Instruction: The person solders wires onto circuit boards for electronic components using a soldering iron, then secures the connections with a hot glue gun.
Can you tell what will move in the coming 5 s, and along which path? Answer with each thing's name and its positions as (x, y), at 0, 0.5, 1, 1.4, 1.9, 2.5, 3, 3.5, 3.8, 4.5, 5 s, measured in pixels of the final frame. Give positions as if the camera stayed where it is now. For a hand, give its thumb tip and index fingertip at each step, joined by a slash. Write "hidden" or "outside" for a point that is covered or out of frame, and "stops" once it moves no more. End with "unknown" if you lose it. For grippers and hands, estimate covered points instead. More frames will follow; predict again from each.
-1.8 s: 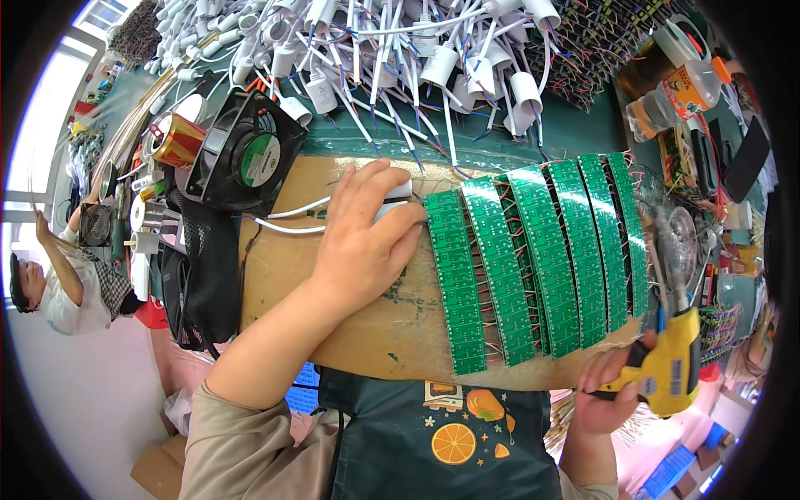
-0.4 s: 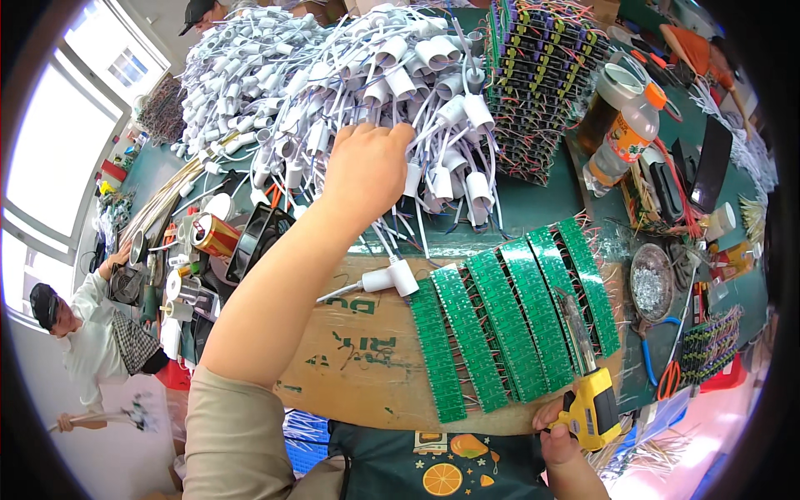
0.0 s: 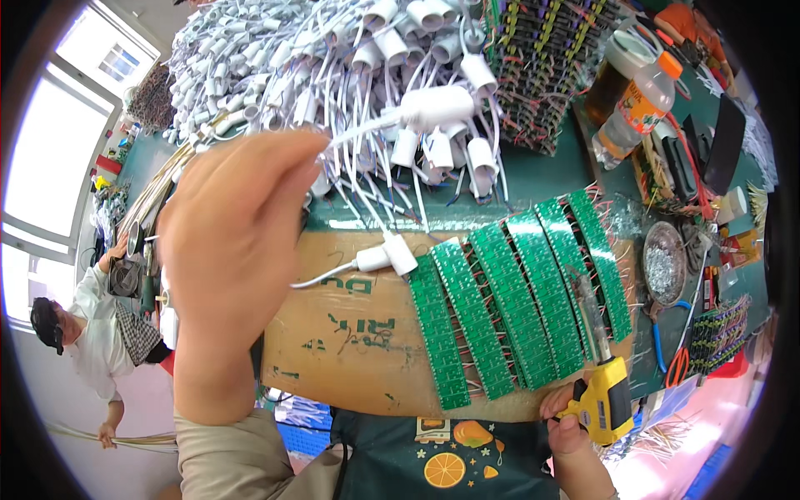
yellow soldering gun: (605, 396) (619, 400) (613, 405) (580, 427) (545, 407) (536, 382) (532, 381) (532, 384) (533, 387) (541, 393) (560, 406)
white lamp socket with cord: (436, 107) (381, 303) (382, 292) (380, 284) (396, 292) (399, 290) (401, 291) (400, 290) (401, 290) (402, 292) (395, 295)
left hand: (294, 174)/(310, 149) (318, 326)/(317, 305) (379, 310)/(385, 291) (374, 312)/(380, 289) (389, 309)/(402, 293) stops
right hand: (564, 418)/(572, 381) (574, 427)/(597, 360) (569, 432)/(595, 364) (532, 465)/(560, 386) (488, 446)/(492, 426) (479, 429)/(493, 385) (480, 424)/(488, 396) (481, 428)/(489, 384) (480, 431)/(492, 389) (489, 435)/(500, 377) (518, 448)/(526, 382)

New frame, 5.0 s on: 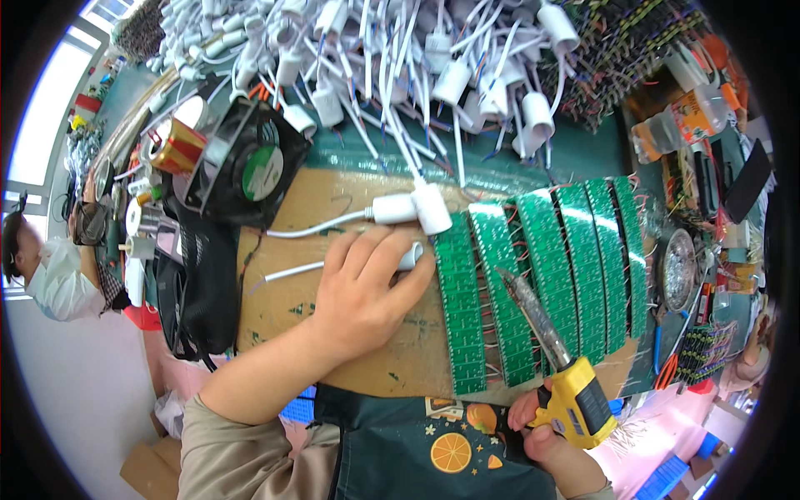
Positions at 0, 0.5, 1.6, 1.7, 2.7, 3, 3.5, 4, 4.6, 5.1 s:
yellow soldering gun: (579, 399) (565, 397) (570, 412) (569, 416) (555, 401) (556, 395) (558, 394) (557, 391) stops
white lamp socket with cord: (409, 255) (430, 216) (404, 241) stops
white lamp socket with cord: hidden hidden (44, 347) (293, 306) (409, 282) stops
left hand: (407, 278)/(428, 260) (431, 225)/(442, 193) unknown
right hand: (536, 440)/(542, 369) (519, 424)/(516, 411) (525, 442)/(523, 397) (520, 441)/(519, 408) (503, 437)/(507, 420) (500, 431)/(505, 423) (506, 437)/(512, 382) (506, 434)/(513, 378) (498, 431)/(507, 380) (503, 418)/(505, 424)

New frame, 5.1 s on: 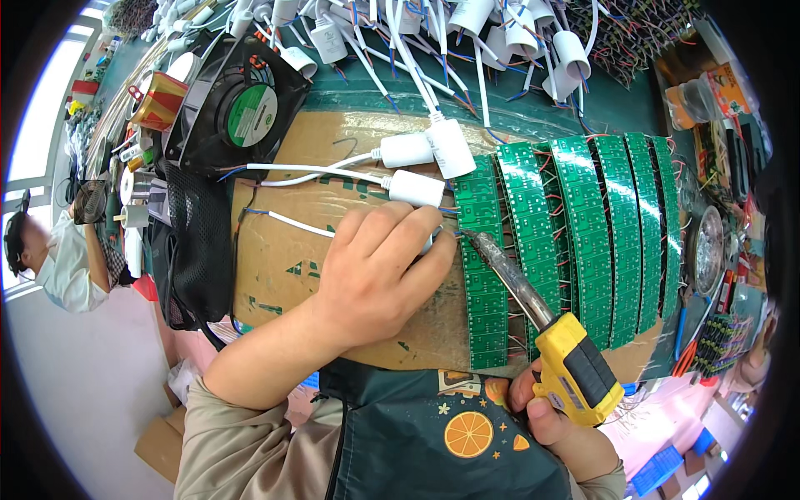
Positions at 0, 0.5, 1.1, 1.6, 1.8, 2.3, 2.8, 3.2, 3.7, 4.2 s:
yellow soldering gun: (578, 366) (581, 371) (593, 374) (595, 374) (595, 373) (592, 371) (586, 370) (582, 358) (578, 352) (599, 372)
white lamp socket with cord: (426, 242) (427, 242) (429, 242) (427, 238) (427, 236) (418, 232) (449, 144) (462, 209) stops
left hand: (423, 254)/(443, 239) (426, 255)/(444, 238) (428, 255)/(446, 238) (425, 251)/(445, 235) (425, 250)/(446, 236) (393, 247)/(412, 209) (450, 222)/(473, 209) outside unknown
right hand: (521, 398)/(522, 404) (526, 413)/(527, 371) (540, 420)/(545, 346) (544, 422)/(545, 341) (544, 419)/(547, 339) (539, 415)/(540, 369) (541, 405)/(532, 393) (539, 392)/(530, 387) (532, 388)/(534, 353) (547, 415)/(554, 340)

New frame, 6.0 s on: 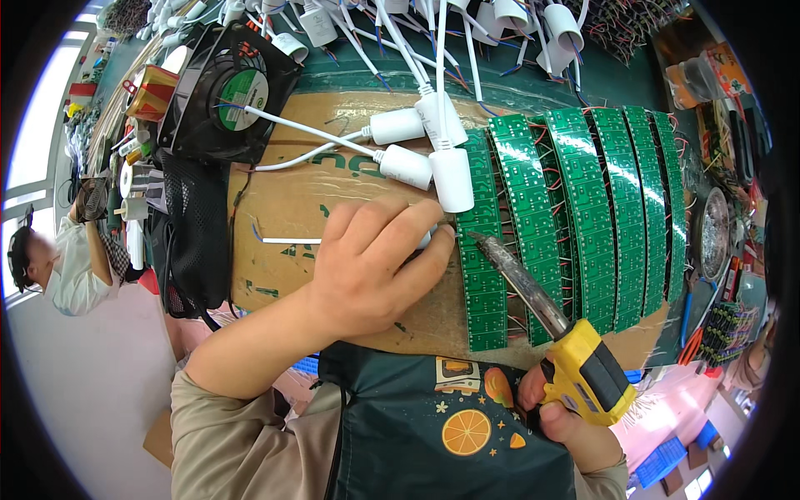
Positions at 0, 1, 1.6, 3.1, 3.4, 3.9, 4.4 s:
yellow soldering gun: (590, 370) (588, 361) (593, 368) (613, 377) (615, 367) (595, 357) (596, 353)
white lamp socket with cord: (426, 236) (427, 238) (426, 239) (421, 236) (415, 212) (427, 223) (427, 223)
left hand: (418, 252)/(441, 234) (421, 252)/(443, 232) (421, 253)/(444, 231) (423, 255)/(446, 231) (412, 239)/(400, 188) (450, 47)/(462, 17) outside
right hand: (535, 411)/(536, 395) (531, 409)/(532, 364) (541, 418)/(543, 343) (556, 417)/(552, 381) (570, 416)/(573, 328) (553, 396)/(544, 370) (558, 388)/(548, 367)

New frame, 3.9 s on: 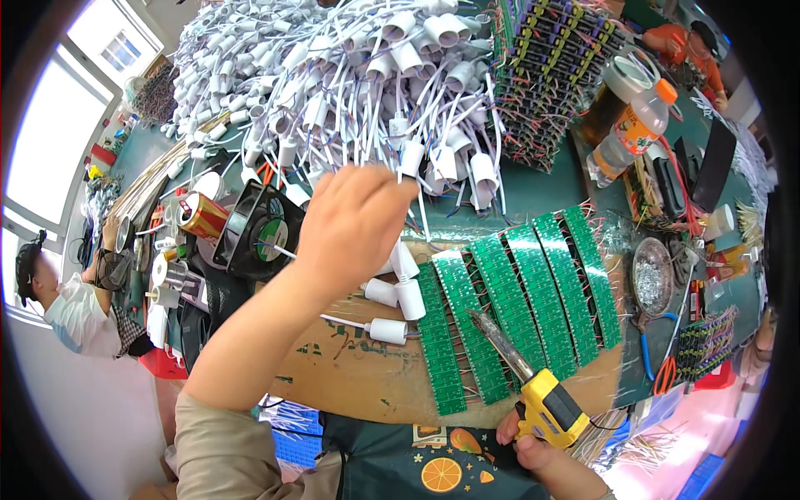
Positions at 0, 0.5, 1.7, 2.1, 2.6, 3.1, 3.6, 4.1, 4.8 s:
yellow soldering gun: (551, 407) (550, 404) (572, 409) (561, 421) (546, 430) (544, 425) (552, 426) (555, 428) (547, 428)
white lamp socket with cord: (459, 77) (450, 63) (391, 352) (384, 344) (388, 341) (391, 341) (393, 340) (394, 342) (397, 346)
left hand: (402, 209)/(406, 190) (418, 120)/(398, 118) (394, 369)/(408, 350) (394, 357)/(401, 345) (403, 354)/(406, 346) (406, 354)/(409, 346) (406, 354)/(409, 346) (407, 353)/(408, 347) (408, 358)/(409, 353)
right hand: (517, 444)/(509, 427) (520, 436)/(510, 423) (533, 445)/(533, 387) (524, 467)/(521, 402) (501, 467)/(502, 451) (505, 459)/(503, 447) (514, 463)/(510, 451) (514, 467)/(509, 452) (510, 461)/(507, 450)

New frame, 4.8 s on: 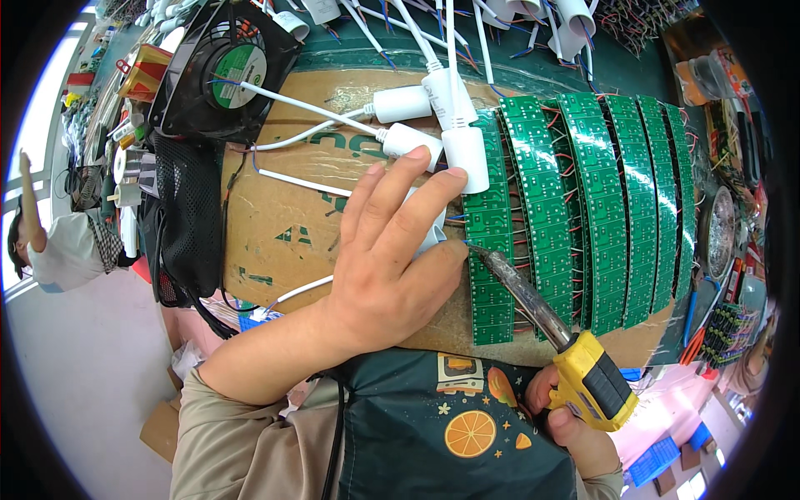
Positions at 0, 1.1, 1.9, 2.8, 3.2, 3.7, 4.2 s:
yellow soldering gun: (592, 380) (627, 380) (632, 369) (620, 357) (630, 360) (641, 365) (642, 368)
white lamp socket with cord: (431, 237) (428, 238) (469, 248) (478, 225) stops
white lamp socket with cord: (575, 15) (575, 15) (575, 15) (582, 111) (570, 212) (393, 263) hidden
left hand: (440, 254)/(446, 248) (441, 249)/(448, 241) (413, 254)/(436, 244) (564, 11)/(578, 10) (346, 103)/(412, 85) (376, 309)/(398, 269) (394, 290)/(401, 251)
right hand: (545, 414)/(540, 395) (577, 424)/(577, 341) (590, 411)/(593, 331) (581, 393)/(570, 361) (592, 394)/(587, 339) (598, 402)/(603, 322) (600, 405)/(606, 325)

